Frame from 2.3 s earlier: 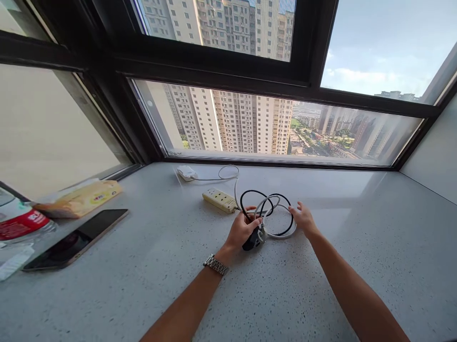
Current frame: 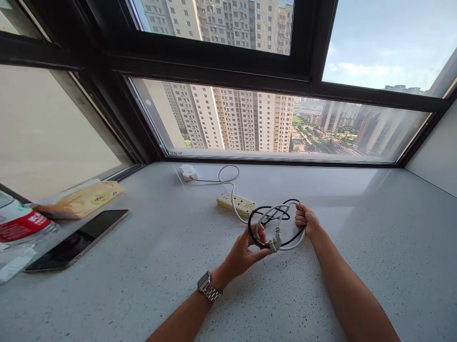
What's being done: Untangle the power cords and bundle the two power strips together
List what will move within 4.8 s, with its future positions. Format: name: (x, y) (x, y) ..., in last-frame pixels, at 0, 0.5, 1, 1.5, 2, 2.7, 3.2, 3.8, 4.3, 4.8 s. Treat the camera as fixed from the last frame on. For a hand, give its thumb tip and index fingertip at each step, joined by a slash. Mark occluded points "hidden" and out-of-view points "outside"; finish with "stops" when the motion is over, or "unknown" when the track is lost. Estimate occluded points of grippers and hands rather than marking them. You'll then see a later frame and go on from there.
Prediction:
left hand: (272, 250)/(264, 237) (242, 218)/(242, 235) (234, 216)/(233, 222) (263, 228)/(266, 226) (254, 223)/(252, 229) (234, 218)/(231, 230) (235, 219)/(232, 230) (236, 219)/(235, 229) (237, 219)/(234, 230) (265, 247)/(252, 256)
right hand: (297, 199)/(298, 207) (311, 198)/(307, 204) (337, 187)/(334, 189) (342, 213)/(352, 210) (301, 255)/(303, 247) (295, 240)/(296, 244) (335, 213)/(336, 217) (332, 216)/(332, 215) (326, 216)/(316, 208) (324, 216)/(324, 215)

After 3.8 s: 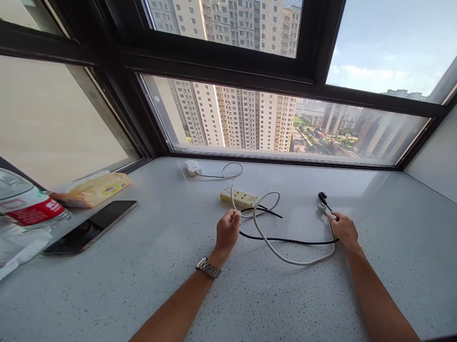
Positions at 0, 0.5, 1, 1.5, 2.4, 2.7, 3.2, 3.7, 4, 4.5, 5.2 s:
white power strip with grey cord: (193, 168) (194, 168) (192, 168) (191, 166) (190, 165) (189, 167) (190, 167) (190, 166) (191, 165) (185, 163) (185, 163)
left hand: (239, 213)/(238, 223) (240, 213)/(236, 224) (266, 241)/(254, 249) (289, 246)/(293, 240) (228, 255)/(223, 278) (236, 256)/(229, 280) (256, 252)/(253, 268) (259, 252)/(256, 267) (273, 255)/(267, 274) (230, 183)/(230, 190) (239, 177)/(235, 195)
right hand: (330, 214)/(330, 214) (326, 213)/(316, 206) (323, 214)/(323, 213) (301, 256)/(307, 247) (351, 309)/(332, 271) (332, 244)/(326, 229) (318, 235)/(316, 224) (342, 218)/(353, 214) (340, 191)/(338, 202) (275, 253)/(283, 263) (319, 185)/(320, 203)

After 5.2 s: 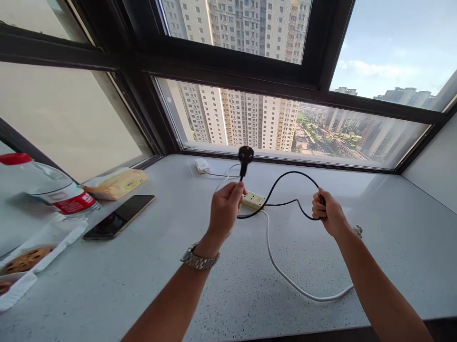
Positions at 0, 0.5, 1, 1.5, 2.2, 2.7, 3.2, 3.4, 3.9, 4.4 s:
yellow power strip with black cord: (251, 199) (255, 205) (302, 211) (290, 220) (274, 226) (250, 231) (182, 199) (189, 201) (206, 204) (211, 206)
left hand: (249, 181)/(244, 196) (257, 156)/(252, 175) (233, 165)/(230, 177) (270, 182)/(266, 199) (243, 211)/(242, 222) (249, 239)/(245, 230) (179, 205)/(183, 203) unknown
right hand: (318, 189)/(318, 205) (271, 232)/(280, 233) (314, 186)/(314, 190) (259, 232)/(262, 214) (278, 231)/(266, 223) (259, 240)/(253, 219) (306, 223)/(304, 218) (319, 219)/(319, 215) (315, 219)/(316, 215) (311, 217)/(312, 214)

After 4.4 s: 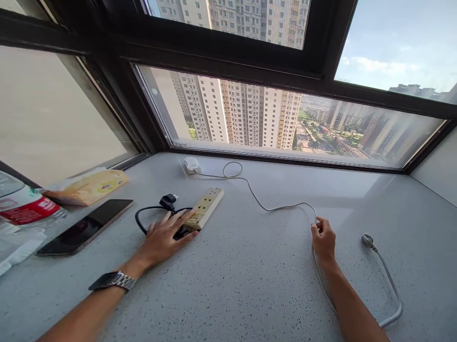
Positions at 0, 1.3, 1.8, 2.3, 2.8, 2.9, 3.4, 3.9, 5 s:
yellow power strip with black cord: (204, 208) (210, 207) (217, 209) (224, 211) (255, 214) (266, 214) (286, 225) (322, 212) (368, 210)
left hand: (194, 229)/(194, 209) (210, 208)/(181, 204) unknown
right hand: (313, 223)/(314, 220) (309, 223)/(311, 219) (308, 223)/(310, 218) (296, 232)/(295, 225) (272, 219)/(260, 224) (276, 215)/(258, 218) (291, 226)/(280, 218) (321, 210)/(315, 207) (364, 251)/(378, 264)

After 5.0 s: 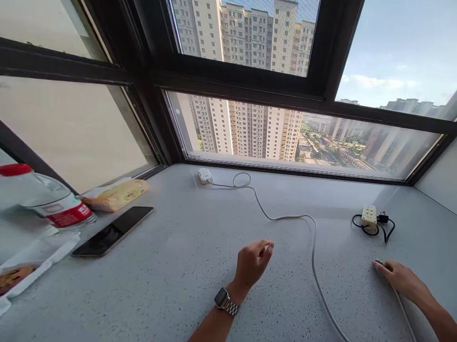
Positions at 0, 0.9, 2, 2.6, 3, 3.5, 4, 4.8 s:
white power strip with grey cord: (205, 176) (204, 181) (206, 179) (207, 178) (219, 190) (236, 205) (251, 223) (273, 252)
left hand: (271, 244)/(272, 248) (278, 168)/(269, 211) (282, 243)/(283, 255) (287, 233)/(274, 252) (227, 93)/(228, 135) (234, 197)/(212, 224) (289, 221)/(276, 238) (123, 98)/(128, 111)
right hand: (371, 262)/(387, 276) (289, 308)/(253, 305) (247, 283)/(267, 284) (236, 295)/(247, 278) (239, 279)/(247, 285) (351, 208)/(354, 221) (257, 285)/(263, 274) (352, 236)/(347, 250)

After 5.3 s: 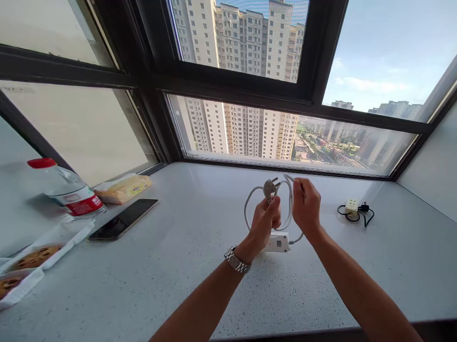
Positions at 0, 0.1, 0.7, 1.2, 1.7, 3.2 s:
white power strip with grey cord: (276, 242) (274, 243) (261, 232) (302, 225) (311, 224) (313, 233)
left hand: (279, 196)/(272, 212) (278, 193)/(271, 212) (280, 159)/(270, 187) (238, 184)/(236, 209) (268, 221)/(256, 233) (268, 234)/(272, 223)
right hand: (299, 183)/(292, 188) (276, 205)/(270, 200) (274, 248)/(274, 228) (289, 228)/(293, 234) (285, 232)/(289, 216) (262, 249)/(264, 230)

